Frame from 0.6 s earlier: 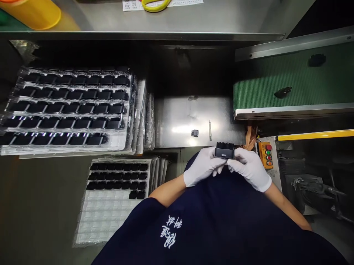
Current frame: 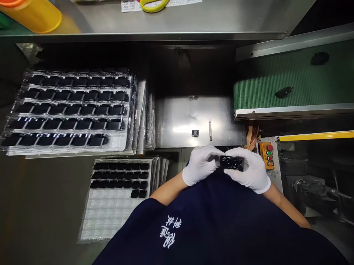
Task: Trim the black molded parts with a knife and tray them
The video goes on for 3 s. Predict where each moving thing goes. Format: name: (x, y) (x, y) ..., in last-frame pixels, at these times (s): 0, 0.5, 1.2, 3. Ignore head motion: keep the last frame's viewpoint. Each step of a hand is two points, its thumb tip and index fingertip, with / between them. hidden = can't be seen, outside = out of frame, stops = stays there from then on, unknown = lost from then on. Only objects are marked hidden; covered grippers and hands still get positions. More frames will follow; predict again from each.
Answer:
black molded plastic part: (232, 163) (230, 160) (225, 156) (225, 157)
left hand: (227, 160)/(224, 160) (221, 147)/(222, 152) (219, 141)/(213, 152) (199, 132)/(199, 141)
right hand: (223, 169)/(225, 156) (228, 160)/(228, 154) (227, 152)/(226, 139) (229, 156)/(222, 150)

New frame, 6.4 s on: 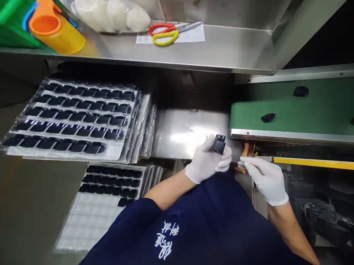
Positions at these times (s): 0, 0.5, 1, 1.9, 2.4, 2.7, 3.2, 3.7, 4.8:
black molded plastic part: (219, 144) (220, 160) (218, 169) (208, 174) (211, 175) (212, 177) (219, 194) (221, 194) (218, 186)
left hand: (217, 134)/(223, 156) (215, 157)/(218, 168) (217, 179)/(213, 179) (214, 185)/(210, 186) (220, 186)/(211, 186) (221, 188)/(212, 188) (217, 191)/(213, 193) (220, 192)/(214, 189) (217, 176)/(209, 185)
right hand: (247, 165)/(241, 162) (216, 169)/(219, 164) (219, 175)/(218, 172) (205, 194)/(218, 189) (209, 190)/(215, 188) (210, 191)/(216, 189) (211, 205)/(210, 186) (214, 200)/(214, 186) (225, 185)/(215, 184)

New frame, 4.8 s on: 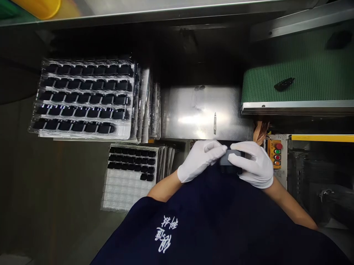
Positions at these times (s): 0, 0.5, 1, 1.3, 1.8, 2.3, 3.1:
black molded plastic part: (231, 160) (228, 159) (226, 162) (226, 162) (232, 159) (238, 163) (238, 160)
left hand: (229, 149)/(219, 159) (226, 149)/(214, 158) (217, 152)/(218, 159) (216, 152)/(217, 159) (221, 147)/(213, 164) (238, 190)/(237, 151) (245, 184)/(244, 150)
right hand: (237, 159)/(226, 158) (234, 156)/(231, 146) (230, 159)/(224, 157) (230, 161)/(222, 157) (226, 163)/(225, 153) (243, 175)/(229, 161) (242, 162)/(228, 155)

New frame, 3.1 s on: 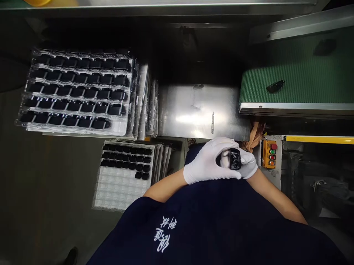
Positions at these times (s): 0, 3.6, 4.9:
black molded plastic part: (235, 158) outside outside
black molded plastic part: (275, 87) (287, 137) (193, 138)
left hand: (241, 181)/(241, 147) (271, 144)/(266, 133) (206, 149)/(205, 139)
right hand: (238, 160)/(225, 153) (268, 140)/(263, 137) (210, 126)/(212, 128)

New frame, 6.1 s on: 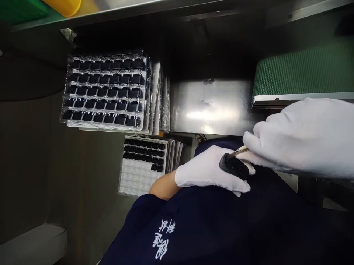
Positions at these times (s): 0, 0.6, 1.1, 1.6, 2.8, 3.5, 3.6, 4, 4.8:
black molded plastic part: (234, 166) (233, 168) (232, 167) (233, 162) hidden (312, 80) stops
black molded plastic part: (343, 26) (343, 26) (343, 26) (343, 26) (343, 26) (341, 33) (335, 35) (257, 85) (224, 147)
slim metal utility knife: (241, 150) (242, 152) (251, 149) (247, 137) (272, 81) (352, 30) (327, 44) (276, 70) (262, 128)
left hand: (254, 197)/(252, 174) (253, 201)/(252, 182) (251, 200)/(252, 183) (252, 185)/(248, 170) (225, 137)/(216, 118) (217, 134)/(215, 125) (218, 133)/(218, 125) (223, 126)/(219, 111) (231, 161)/(235, 155)
right hand: (251, 158)/(285, 151) (250, 161)/(280, 155) (261, 159)/(285, 144) (236, 148)/(245, 141) (283, 86)/(285, 88) (345, 17)/(342, 30) (346, 9)/(349, 20) (262, 75)/(273, 78) (249, 135)/(251, 135)

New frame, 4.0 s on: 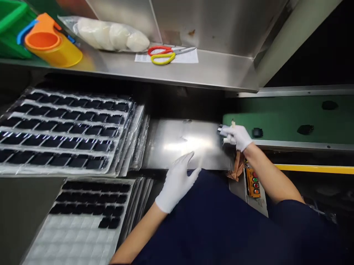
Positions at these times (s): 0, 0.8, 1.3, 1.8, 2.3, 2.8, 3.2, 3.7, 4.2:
black molded plastic part: (223, 130) (173, 205) (178, 217) (184, 216) (191, 214) (192, 213) (193, 214) (194, 215) (190, 218)
slim metal utility knife: (232, 127) (225, 176) (216, 187) (217, 189) (218, 192) (217, 194) (216, 194) (215, 195) (214, 195)
left hand: (198, 168)/(195, 154) (205, 207)/(208, 199) (211, 223)/(214, 213) (214, 228)/(215, 219) (216, 228)/(215, 223) stops
right hand: (224, 128)/(231, 131) (217, 182)/(219, 179) (218, 188)/(219, 184) unknown

